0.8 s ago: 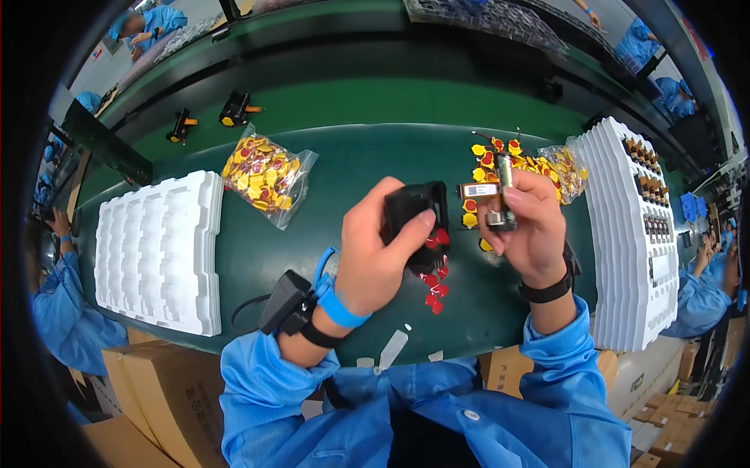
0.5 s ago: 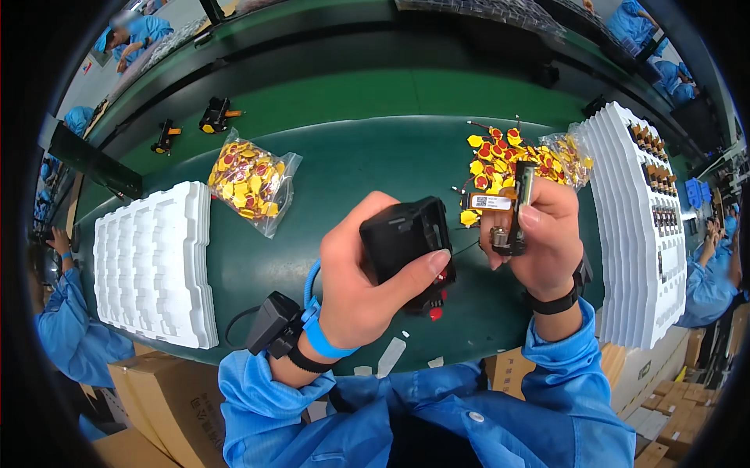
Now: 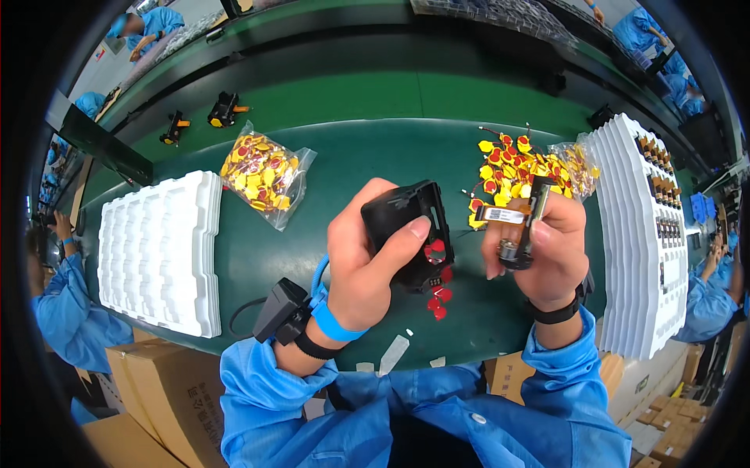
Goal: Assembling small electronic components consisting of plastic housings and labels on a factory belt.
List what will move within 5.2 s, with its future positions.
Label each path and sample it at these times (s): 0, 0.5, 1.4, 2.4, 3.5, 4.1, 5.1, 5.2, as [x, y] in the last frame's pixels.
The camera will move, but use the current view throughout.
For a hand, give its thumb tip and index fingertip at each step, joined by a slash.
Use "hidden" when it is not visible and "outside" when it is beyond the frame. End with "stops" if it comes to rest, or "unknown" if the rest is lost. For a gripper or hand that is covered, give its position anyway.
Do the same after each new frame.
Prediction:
black plastic housing: [408, 229] [418, 224] [427, 232] [405, 225] [421, 228] [448, 83] [438, 76] [438, 76]
small mechanism with labeled ribbon cable: [527, 225] [475, 226] [461, 226] [436, 230] [449, 218] hidden hidden hidden
left hand: [427, 223]/[414, 213] [430, 219]/[416, 214] [438, 227]/[421, 220] [444, 217]/[422, 216] [453, 222]/[428, 224] [406, 191]/[393, 204] [384, 242]/[371, 239] [383, 242]/[371, 240]
right hand: [527, 230]/[513, 240] [468, 238]/[479, 247] [453, 240]/[467, 249] [429, 252]/[445, 249] [442, 242]/[454, 248] [456, 79]/[471, 87] [524, 157]/[525, 162] [524, 157]/[524, 162]

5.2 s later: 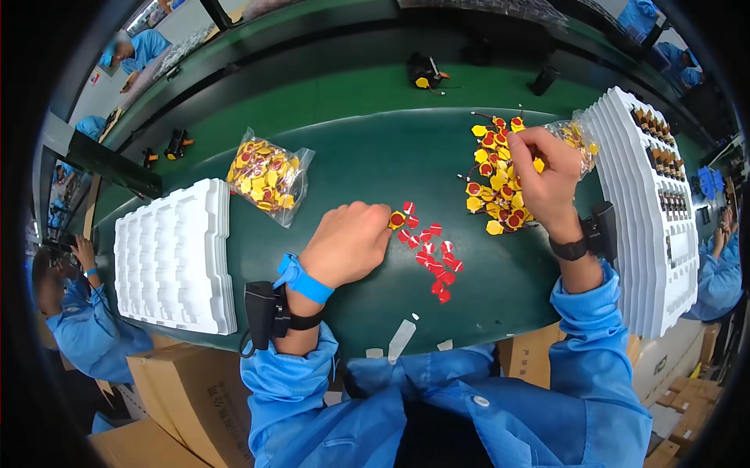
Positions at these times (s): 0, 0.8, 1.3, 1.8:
yellow and red disc component: [397, 220] [433, 234] [438, 220] [460, 200]
left hand: [386, 232]/[374, 230] [426, 238]/[431, 224] [436, 229]/[431, 232] [428, 224]/[426, 223]
right hand: [513, 138]/[514, 143] [443, 217]/[421, 243] [450, 213]/[453, 244] [478, 190]/[476, 227]

